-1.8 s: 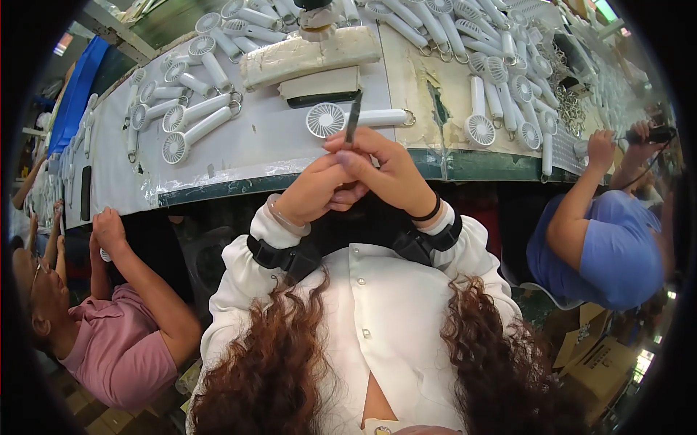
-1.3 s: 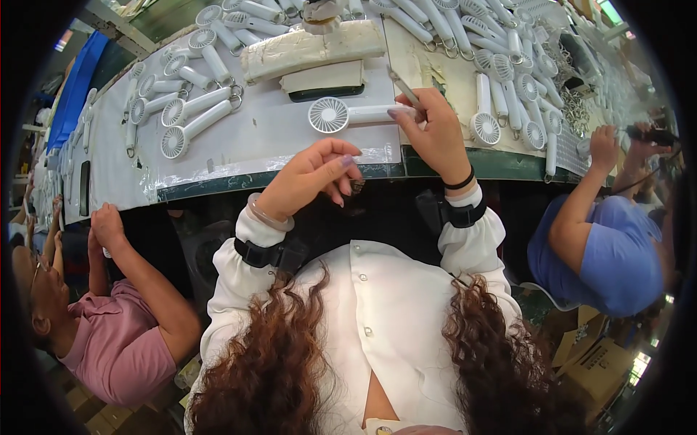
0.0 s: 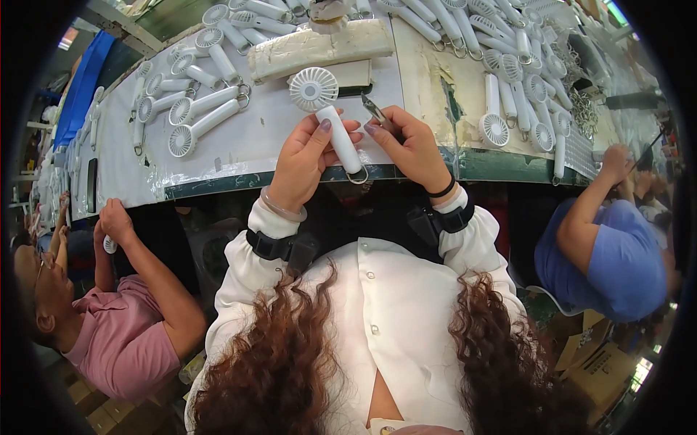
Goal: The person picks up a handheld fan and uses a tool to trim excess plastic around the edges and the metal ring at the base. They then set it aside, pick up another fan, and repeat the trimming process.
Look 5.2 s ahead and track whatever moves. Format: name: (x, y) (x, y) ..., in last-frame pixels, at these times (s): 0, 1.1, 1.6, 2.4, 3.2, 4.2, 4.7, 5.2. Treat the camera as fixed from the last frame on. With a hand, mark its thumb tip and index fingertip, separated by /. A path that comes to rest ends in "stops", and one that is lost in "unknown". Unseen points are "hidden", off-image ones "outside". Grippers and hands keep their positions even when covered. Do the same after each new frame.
white handheld fan with metal ring: (330, 122) (319, 125) (321, 135) (331, 153) (322, 157) (325, 157) (335, 117) (335, 119)
slim metal craft knife: (379, 114) (389, 87) (370, 99) (369, 100) (369, 100) (371, 105) (368, 107) (358, 119)
left hand: (322, 120)/(340, 113) (316, 145)/(332, 133) (326, 141)/(327, 114) (338, 148)/(325, 124) (330, 153)/(318, 127) (333, 153)/(319, 126) (331, 127)/(328, 104) (334, 103)/(335, 102)
right hand: (373, 129)/(374, 124) (376, 110)/(367, 99) (367, 118)/(361, 103) (381, 118)/(374, 97) (380, 132)/(359, 110) (381, 125)/(361, 115) (381, 124)/(361, 116) (374, 136)/(356, 126)

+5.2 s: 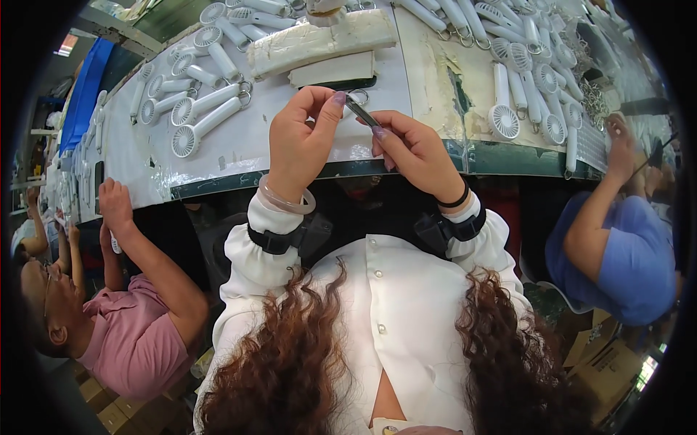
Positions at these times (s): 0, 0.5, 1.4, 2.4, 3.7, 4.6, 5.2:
white handheld fan with metal ring: (340, 113) (340, 113) (340, 113) (340, 113) (318, 162) (322, 159) (324, 159)
slim metal craft knife: (363, 114) (376, 104) (372, 112) (385, 101) (353, 128) (354, 134) (359, 134)
left hand: (337, 99)/(338, 97) (319, 93)/(320, 102) (350, 105)/(349, 103) (333, 120)/(332, 104) (321, 163)/(312, 130) (322, 164)/(319, 130) (322, 161)/(319, 129)
right hand: (380, 132)/(361, 121) (390, 127)/(371, 115) (389, 132)/(370, 123) (398, 123)/(383, 99) (382, 145)/(346, 118) (380, 151)/(344, 124) (377, 153)/(343, 126)

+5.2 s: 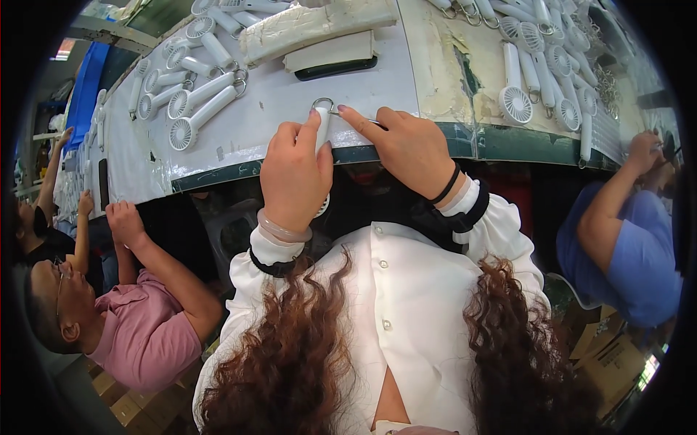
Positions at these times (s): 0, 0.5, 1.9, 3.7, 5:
slim metal craft knife: (359, 117) (364, 119) (369, 110) (352, 113) (361, 100)
right hand: (380, 137)/(342, 110) (380, 135)/(343, 108) (383, 127)/(345, 101) (378, 122)/(355, 102) (379, 118)/(360, 93)

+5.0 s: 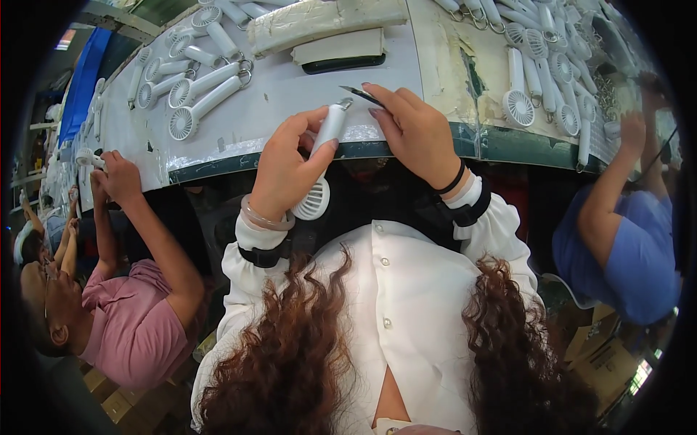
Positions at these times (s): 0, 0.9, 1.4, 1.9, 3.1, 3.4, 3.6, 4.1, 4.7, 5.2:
white handheld fan with metal ring: (320, 152) (292, 110) (311, 85) (311, 87) (313, 85) (318, 95) (320, 100) (313, 67) (311, 90) (301, 130)
slim metal craft knife: (367, 97) (358, 92) (370, 73) (374, 70) stops
left hand: (331, 145)/(326, 115) (306, 115)/(326, 97) (333, 102)/(317, 103) (334, 105)/(319, 106) (336, 105)/(320, 103) (339, 112)/(321, 107) (339, 116)/(325, 104) (331, 80)/(317, 83) (336, 107)/(322, 102) (335, 125)/(318, 96)
right hand: (384, 116)/(367, 90) (360, 108)/(356, 89) (373, 93)/(367, 67) (375, 93)/(369, 69) (376, 92)/(372, 70) (376, 94)/(371, 70) (376, 95)/(371, 70) (375, 94)/(371, 69) (376, 96)/(372, 71) (370, 94)/(368, 83)

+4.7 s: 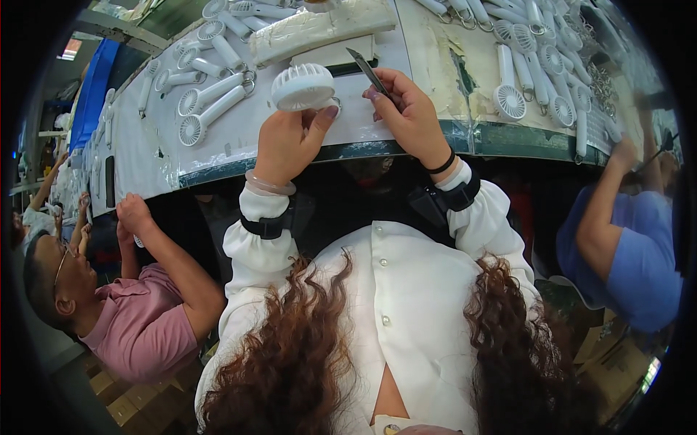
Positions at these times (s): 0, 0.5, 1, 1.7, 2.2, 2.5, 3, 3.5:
white handheld fan with metal ring: (310, 96) (301, 133) (354, 154) (315, 148) (308, 152) stops
slim metal craft knife: (369, 74) (371, 74) (373, 68) (349, 87) (348, 115) (350, 119) stops
left hand: (334, 110)/(322, 107) (332, 127)/(316, 100) (348, 155)/(360, 134) (324, 142)/(305, 114) (315, 144)/(302, 120) stops
right hand: (372, 99)/(367, 75) (366, 97)/(364, 87) (358, 85)/(356, 77) (364, 101)/(355, 77) (375, 131)/(339, 109) stops

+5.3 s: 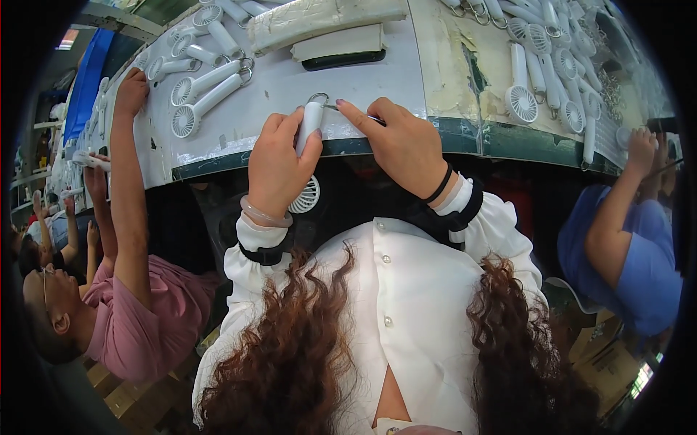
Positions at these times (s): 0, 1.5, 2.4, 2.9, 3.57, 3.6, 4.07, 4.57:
white handheld fan with metal ring: (304, 145) (316, 142) (325, 141) (321, 148) (323, 145) (323, 146) (325, 145) hidden
slim metal craft knife: hidden (358, 91) (371, 114) (349, 98) (353, 90) (356, 91) (363, 113) (360, 117)
left hand: (314, 135)/(305, 112) (323, 145)/(320, 114) (325, 151)/(327, 127) (332, 155)/(322, 122) (333, 147)/(321, 121) stops

